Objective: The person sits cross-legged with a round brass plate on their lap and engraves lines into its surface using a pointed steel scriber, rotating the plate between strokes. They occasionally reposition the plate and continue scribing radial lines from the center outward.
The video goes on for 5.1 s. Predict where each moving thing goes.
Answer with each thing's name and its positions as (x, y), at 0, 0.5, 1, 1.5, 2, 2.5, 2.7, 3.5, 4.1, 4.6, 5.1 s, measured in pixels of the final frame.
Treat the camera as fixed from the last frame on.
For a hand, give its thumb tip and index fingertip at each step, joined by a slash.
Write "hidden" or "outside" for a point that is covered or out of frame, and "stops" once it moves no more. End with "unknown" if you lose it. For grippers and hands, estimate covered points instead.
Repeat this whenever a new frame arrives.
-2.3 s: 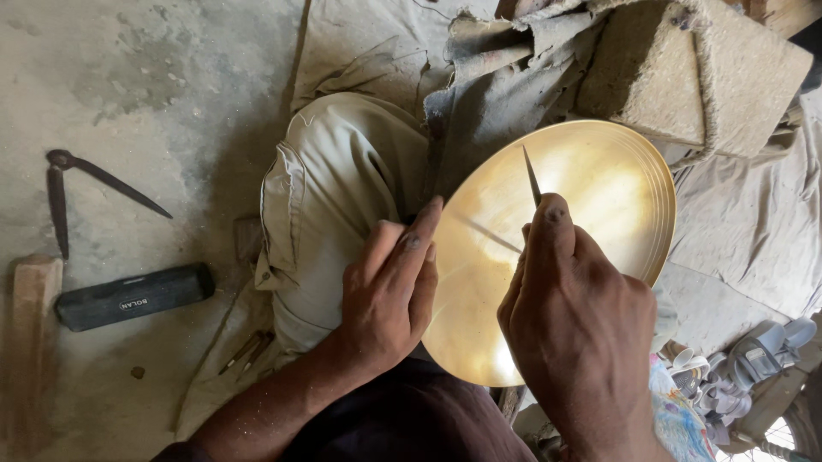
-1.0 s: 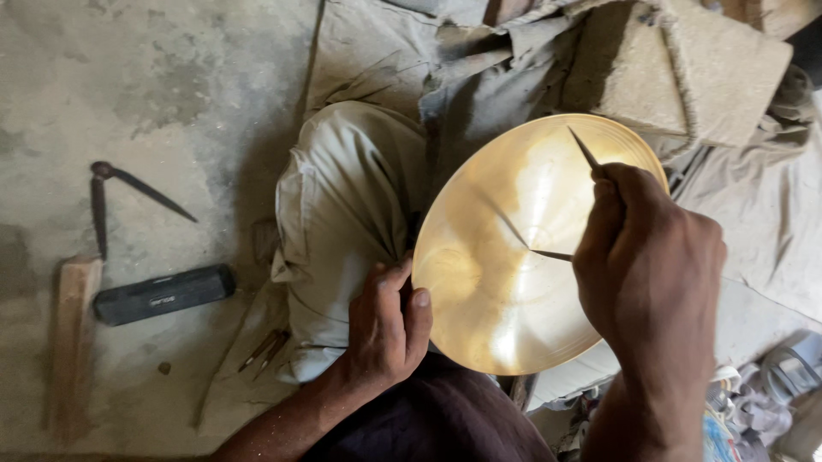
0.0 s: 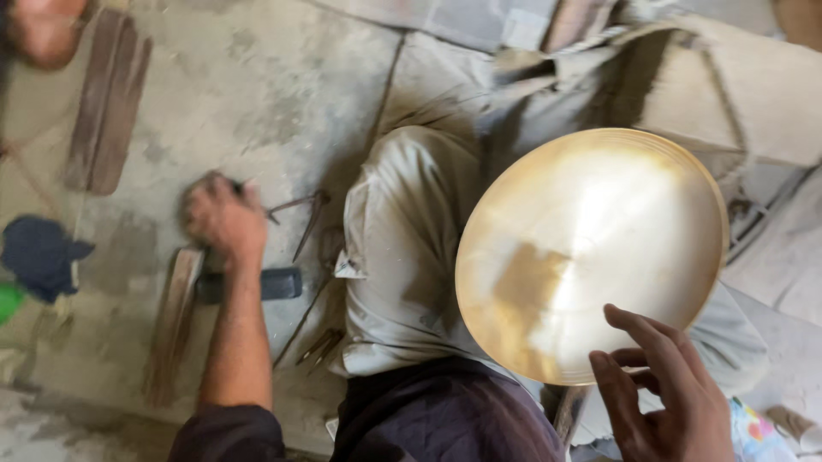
large dark steel divider: (231, 187) (212, 155) (731, 376) (670, 236) (651, 244) (641, 260) (649, 264) (605, 208) (647, 202) (632, 191) (631, 185)
left hand: (264, 171)/(219, 159) (173, 145)/(176, 144) (623, 347)/(638, 312) (582, 291)/(553, 179) (574, 283)/(557, 196) (574, 258)/(567, 195) (554, 248)/(583, 220) (499, 223)/(505, 204) (569, 237)/(650, 188) (608, 231)/(639, 180) (627, 229)/(639, 182)
right hand: (597, 356)/(614, 313) (611, 372)/(634, 327) (749, 411)/(656, 322) (757, 287)/(683, 271) (759, 312)/(682, 280) (690, 324)/(646, 301) (661, 313)/(628, 289) (559, 190)/(592, 237) (690, 211)/(643, 246) (685, 195)/(642, 239) (687, 192)/(641, 233)

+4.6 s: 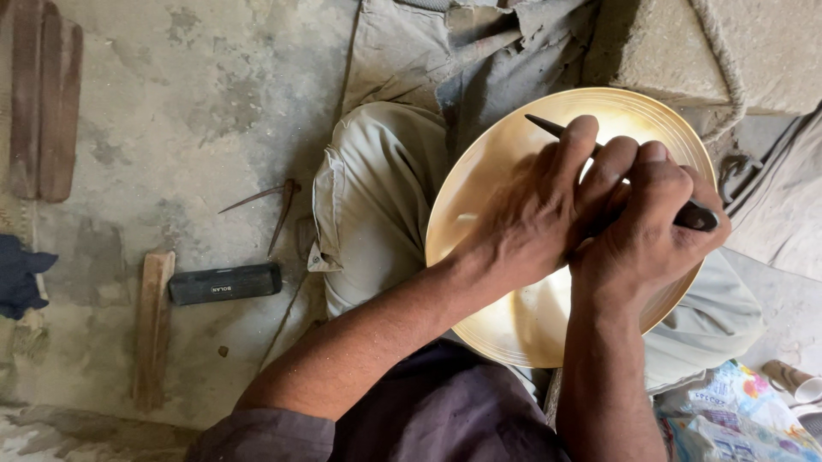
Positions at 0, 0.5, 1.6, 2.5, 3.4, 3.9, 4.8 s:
round brass plate: (569, 227) (569, 227) (569, 227) (569, 227) (569, 227) (569, 227) (546, 224)
large dark steel divider: (606, 160) (605, 155) (582, 194) (524, 194) (531, 190) (530, 279) (503, 271)
left hand: (590, 202)/(618, 145) (609, 199)/(618, 147) (510, 206)/(525, 185) (445, 206)/(465, 201) (439, 207)/(465, 199) (422, 168)/(407, 130) (415, 165)/(414, 138)
right hand: (668, 159)/(624, 210) (671, 155)/(623, 204) (591, 161)/(597, 218) (494, 186)/(544, 224) (503, 177)/(554, 218) (537, 264)/(593, 285) (492, 258)/(553, 280)

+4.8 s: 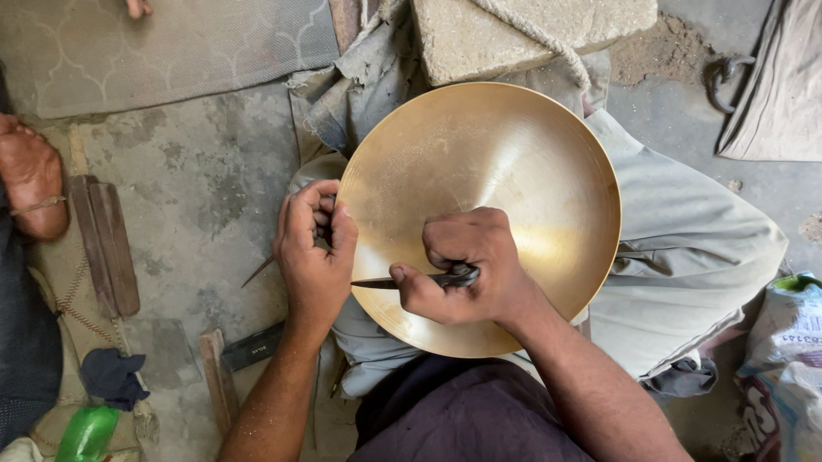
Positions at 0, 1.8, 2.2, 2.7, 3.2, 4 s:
large dark steel divider: (417, 280) hidden hidden hidden hidden (508, 219)
left hand: (344, 208)/(334, 186) (340, 366)/(343, 348) (354, 366)/(350, 354) (326, 345)/(321, 336) (317, 311)/(303, 295) (444, 248)/(440, 221)

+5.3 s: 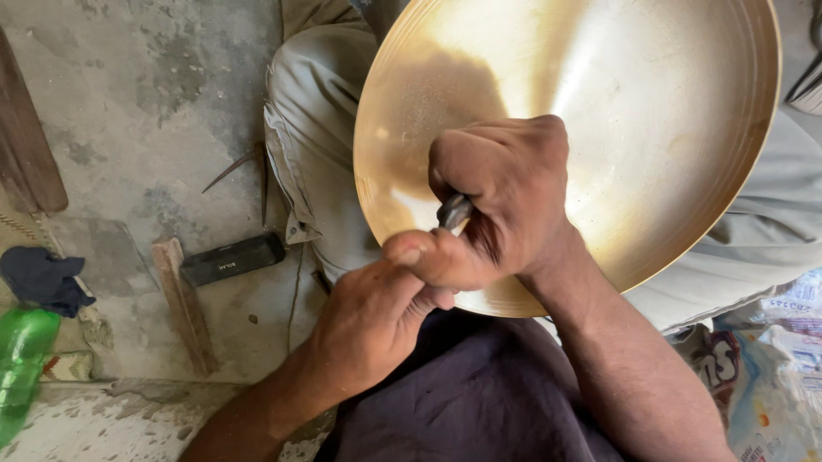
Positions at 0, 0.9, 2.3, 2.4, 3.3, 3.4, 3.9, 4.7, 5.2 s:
round brass plate: (565, 128) (565, 128) (565, 128) (565, 128) (552, 137) (549, 139) (554, 144) (553, 134) (564, 139)
large dark steel divider: (452, 218) (459, 259) (555, 197) (534, 178) (485, 91) (531, 42) (453, 94) (537, 46) (474, 67)
left hand: (449, 290)/(446, 262) (438, 294)/(441, 288) (509, 172)/(535, 155) (514, 169)/(542, 149) (371, 137)/(365, 87) (365, 177)/(353, 126) (384, 187)/(375, 147) (367, 193)/(372, 158) (407, 206)/(394, 160)
right hand: (398, 243)/(475, 210) (423, 300)/(488, 222) (586, 213)/(611, 211) (541, 217)/(604, 214) (483, 129)/(526, 162) (522, 85)/(555, 123) (443, 155)/(484, 169) (550, 98)/(579, 123) (505, 158)/(515, 152)

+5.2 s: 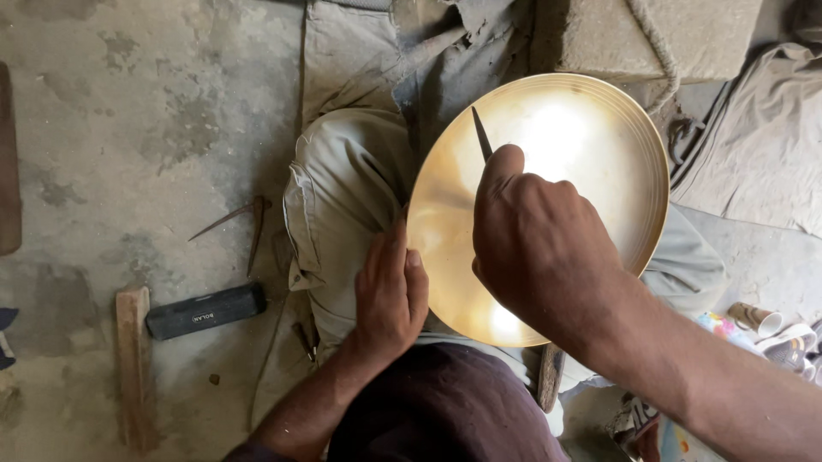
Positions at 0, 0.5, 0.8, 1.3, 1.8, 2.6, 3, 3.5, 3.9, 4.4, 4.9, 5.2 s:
round brass plate: (537, 209) (540, 208) (536, 206) (542, 208) (545, 205) stops
large dark steel divider: (488, 154) (465, 178) (528, 151) (480, 163) (461, 186) (464, 181) (449, 212) (482, 257) (490, 162) (456, 206) (480, 244) (490, 254)
left hand: (417, 256)/(406, 217) (428, 149)/(445, 117) (387, 190)/(399, 165) (410, 252)/(401, 211) (425, 155)/(438, 124) (410, 262)/(408, 221) (403, 199)/(415, 160) (486, 87)/(513, 71) (397, 267)/(394, 226) (408, 189)/(426, 149) (465, 123)/(491, 93) (490, 89)/(519, 69)
right hand: (509, 219)/(517, 215) (483, 225)/(496, 233) (512, 176)/(540, 196) (508, 219)/(513, 223) (484, 233)/(489, 232) (501, 227)/(499, 228) (481, 252)/(486, 253) (483, 266)/(487, 248) (497, 195)/(514, 216) (487, 254)/(494, 230) (475, 276)/(485, 276) (485, 268)/(492, 254)

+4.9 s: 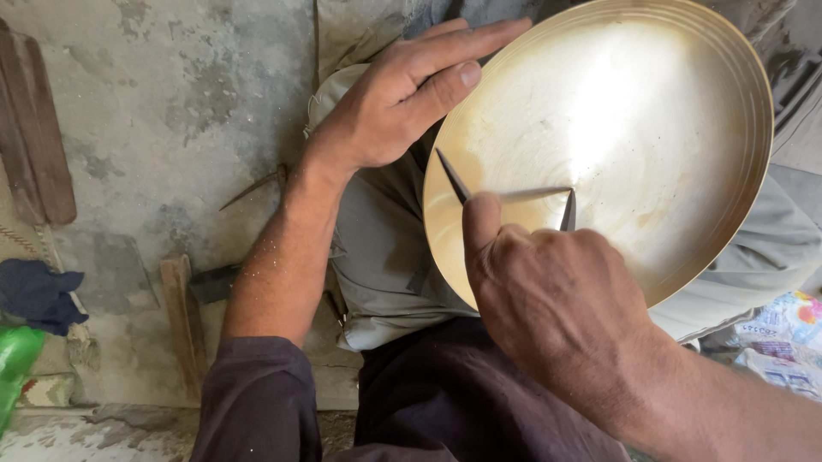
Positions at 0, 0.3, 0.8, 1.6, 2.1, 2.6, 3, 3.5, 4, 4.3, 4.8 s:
round brass plate: (597, 160) (594, 164) (606, 162) (606, 162) (601, 165) (602, 174) (562, 180) (522, 185) (517, 191) (534, 190) (561, 178)
large dark steel divider: (507, 216) (517, 229) (513, 137) (512, 225) (529, 269) (551, 284) (789, 261) (775, 297) (775, 298) (772, 297) (761, 285)
left hand: (486, 73)/(522, 31) (517, 27)/outside (441, 268)/(435, 225) (437, 142)/(456, 102) (513, 51)/(540, 25) (474, 21)/(461, 32) (391, 234)/(375, 195) (420, 239)/(387, 201) (405, 242)/(394, 217) (381, 240)/(362, 202) (579, 269)/(597, 225)
right hand: (499, 252)/(512, 251) (510, 245)/(520, 228) (534, 197)/(550, 203) (513, 256)/(522, 248) (536, 309)/(522, 277) (599, 307)/(545, 267) outside (811, 292)/(776, 281) outside/(779, 282) outside/(780, 278) (819, 270)/(772, 255)

